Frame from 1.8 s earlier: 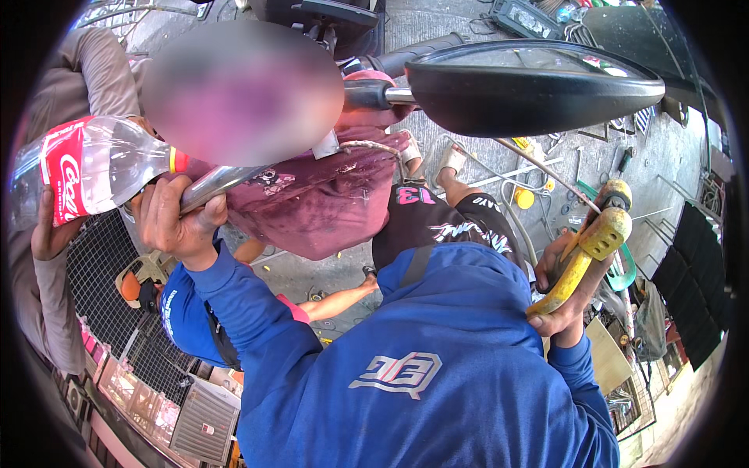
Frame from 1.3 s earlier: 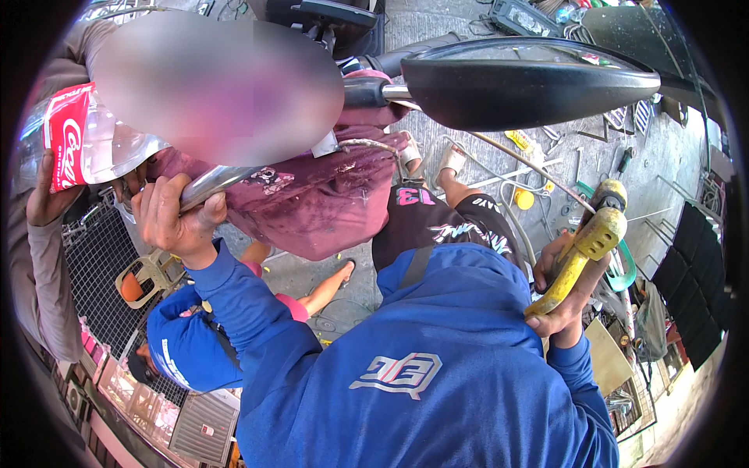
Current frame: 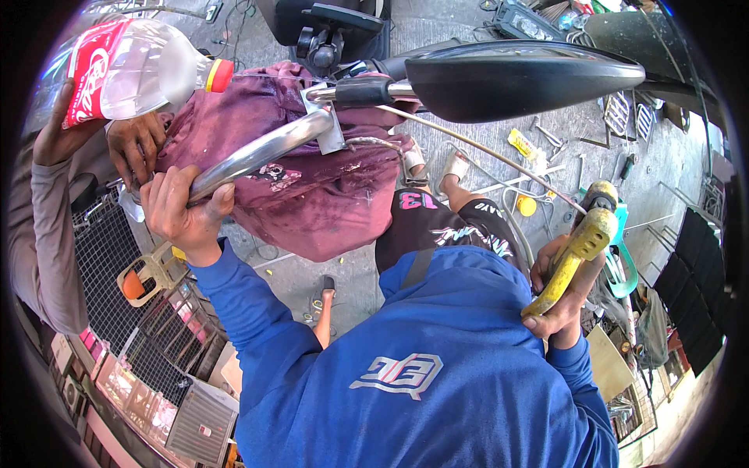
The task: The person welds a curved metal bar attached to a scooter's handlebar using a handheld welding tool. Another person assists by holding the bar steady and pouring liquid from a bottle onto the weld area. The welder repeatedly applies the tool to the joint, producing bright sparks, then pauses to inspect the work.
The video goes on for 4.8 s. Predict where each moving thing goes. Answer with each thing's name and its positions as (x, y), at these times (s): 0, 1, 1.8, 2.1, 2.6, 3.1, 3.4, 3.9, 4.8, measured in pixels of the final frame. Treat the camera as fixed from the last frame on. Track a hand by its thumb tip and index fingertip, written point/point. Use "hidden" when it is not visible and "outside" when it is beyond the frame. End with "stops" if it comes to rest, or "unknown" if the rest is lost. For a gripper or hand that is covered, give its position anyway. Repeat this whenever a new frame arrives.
yellow welding electrode holder with rod: (578, 253) (586, 294) (537, 355) (478, 365) (507, 415) (682, 325) (673, 248) (612, 185) (599, 183)
left hand: (243, 177)/(196, 173) (231, 149)/(207, 131) (272, 258)/(255, 250) (231, 263)/(232, 258) (259, 255)/(269, 248) (189, 207)/(202, 187) (164, 181)/(148, 184) (161, 179)/(155, 180) (163, 190)/(149, 195)
right hand: (520, 324)/(588, 226) (539, 335)/(599, 272) (490, 377)/(559, 334) (429, 386)/(509, 345) (452, 432)/(551, 388) (641, 370)/(676, 275) (646, 299)/(690, 216) (604, 185)/(630, 178) (599, 168)/(614, 165)

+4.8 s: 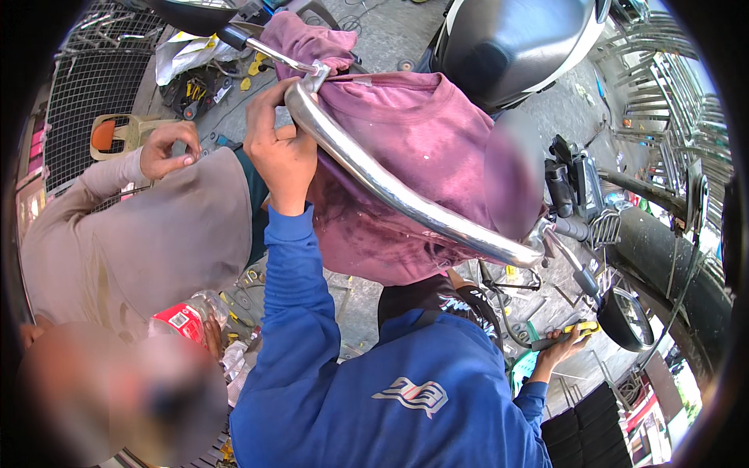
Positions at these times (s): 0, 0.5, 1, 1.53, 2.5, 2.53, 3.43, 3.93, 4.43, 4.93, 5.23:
yellow welding electrode holder with rod: (571, 333) (567, 334) (572, 335) (570, 336) (566, 352) (566, 353) (537, 377) (540, 374) (545, 368) (543, 369) (532, 382)
left hand: (314, 96)/(294, 82) (316, 93)/(296, 81) (282, 86)/(299, 75) (280, 72)/(302, 64) (292, 45)/(305, 55) (292, 43)/(305, 53) (304, 37)/(316, 42) (287, 43)/(298, 55) (296, 46)/(306, 49) (313, 42)/(314, 54) (311, 41)/(314, 49)
right hand: (579, 325)/(586, 328) (577, 327)/(585, 331) (579, 330)/(587, 334) (573, 331)/(583, 335) (569, 350)/(580, 348) (568, 352)/(579, 349) (536, 376)/(546, 378) (528, 371)/(553, 375) (531, 368)/(554, 367) (531, 367)/(554, 368) (513, 383)/(543, 382)

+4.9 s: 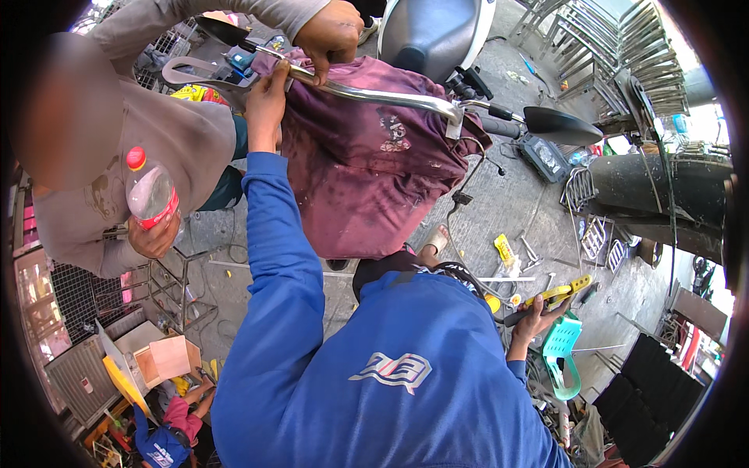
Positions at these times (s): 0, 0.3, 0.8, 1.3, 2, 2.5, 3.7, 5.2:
yellow welding electrode holder with rod: (555, 296) (549, 309) (547, 326) (475, 260) (443, 248) (447, 236) (421, 232) (425, 239)
left hand: (283, 63)/(283, 78) (282, 63)/(283, 72) (277, 67)/(271, 70) (278, 75)/(265, 76) (292, 77)/(281, 74) (306, 85)/(283, 75) (283, 98)/(261, 89) (309, 116)/(283, 96)
right hand: (540, 295)/(566, 294) (529, 313)/(561, 309) (510, 357)/(558, 318) (457, 312)/(489, 242) (417, 300)/(459, 231) (414, 285)/(457, 217) (403, 273)/(435, 200) (384, 273)/(413, 219)

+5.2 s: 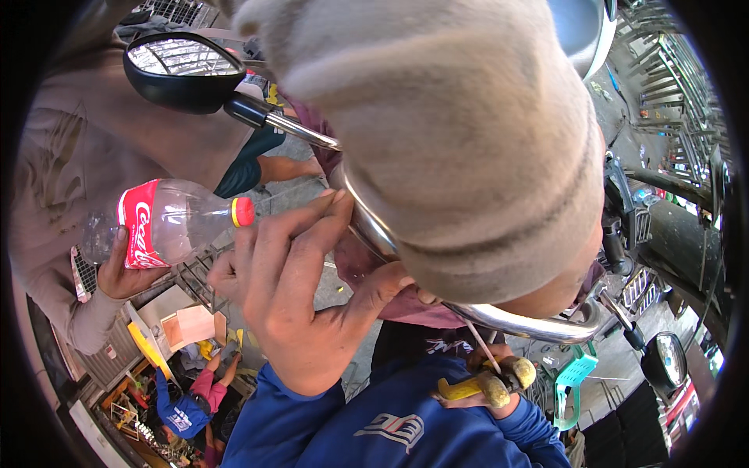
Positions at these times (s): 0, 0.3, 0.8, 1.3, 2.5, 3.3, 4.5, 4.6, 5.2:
yellow welding electrode holder with rod: (491, 381) (492, 388) (481, 392) (480, 394) (467, 392) (464, 398) (446, 380) stops
left hand: (381, 266)/(329, 219) (387, 265)/(325, 213) (378, 273)/(316, 235) (392, 273)/(314, 217) (379, 287)/(298, 215) (380, 232)/(308, 173) (360, 230)/(295, 165) (363, 231)/(298, 166) (352, 232)/(300, 189)
right hand: (438, 397)/(486, 362) (438, 396)/(484, 358) (442, 396)/(494, 368) (443, 403)/(496, 368) (412, 414)/(479, 379) (424, 390)/(471, 365) (408, 390)/(478, 349) (408, 391)/(476, 350) (418, 382)/(464, 356)

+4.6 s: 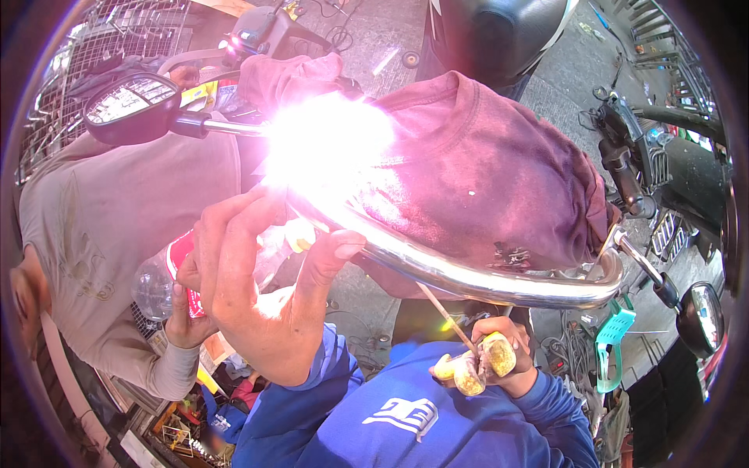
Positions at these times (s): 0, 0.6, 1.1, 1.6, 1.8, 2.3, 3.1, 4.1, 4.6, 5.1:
yellow welding electrode holder with rod: (476, 365) (477, 367) (477, 363) (480, 376) (492, 383) (493, 392) (508, 403) (624, 439) (624, 431) (608, 441)
left hand: (359, 233)/(283, 180) (351, 234)/(290, 202) (361, 235)/(284, 185) (363, 274)/(291, 225) (377, 280)/(294, 228) (369, 259)/(322, 211) (355, 241)/(361, 205) (404, 213)/(413, 176) (403, 204)/(408, 164) (446, 221)/(459, 196)
right hand: (443, 377)/(502, 332) (452, 367)/(493, 338) (446, 370)/(504, 335) (452, 380)/(507, 356) (460, 379)/(510, 354) (461, 402)/(525, 381) (472, 403)/(525, 415) (604, 440)/(634, 434) (604, 435)/(634, 426) (583, 446)/(626, 435)

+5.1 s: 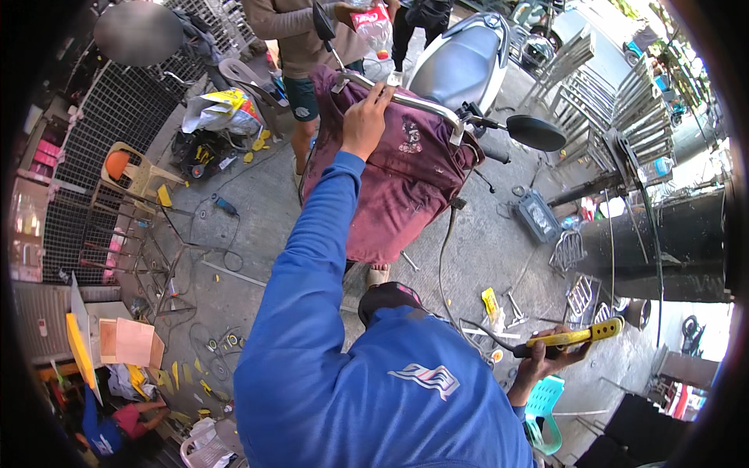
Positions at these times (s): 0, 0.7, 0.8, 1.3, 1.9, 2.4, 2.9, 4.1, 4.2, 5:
yellow welding electrode holder with rod: (570, 338) (458, 286) (437, 263) (394, 188) (382, 208) (392, 224) (393, 202) (392, 197) (391, 196) (383, 207)
left hand: (384, 103)/(390, 90) (381, 101)/(384, 89) (377, 107)/(383, 88) (379, 111)/(382, 90) (367, 111)/(374, 97) (362, 109)/(374, 100) (365, 112)/(373, 99) (362, 113)/(371, 99) stops
right hand: (540, 341)/(590, 336) (414, 322)/(475, 280) (395, 295)/(451, 254) (372, 222)/(409, 174) (354, 232)/(396, 186) (371, 229)/(376, 222) (409, 192)/(372, 195) (404, 187)/(368, 191) (409, 187)/(369, 191) (400, 204)/(368, 203)

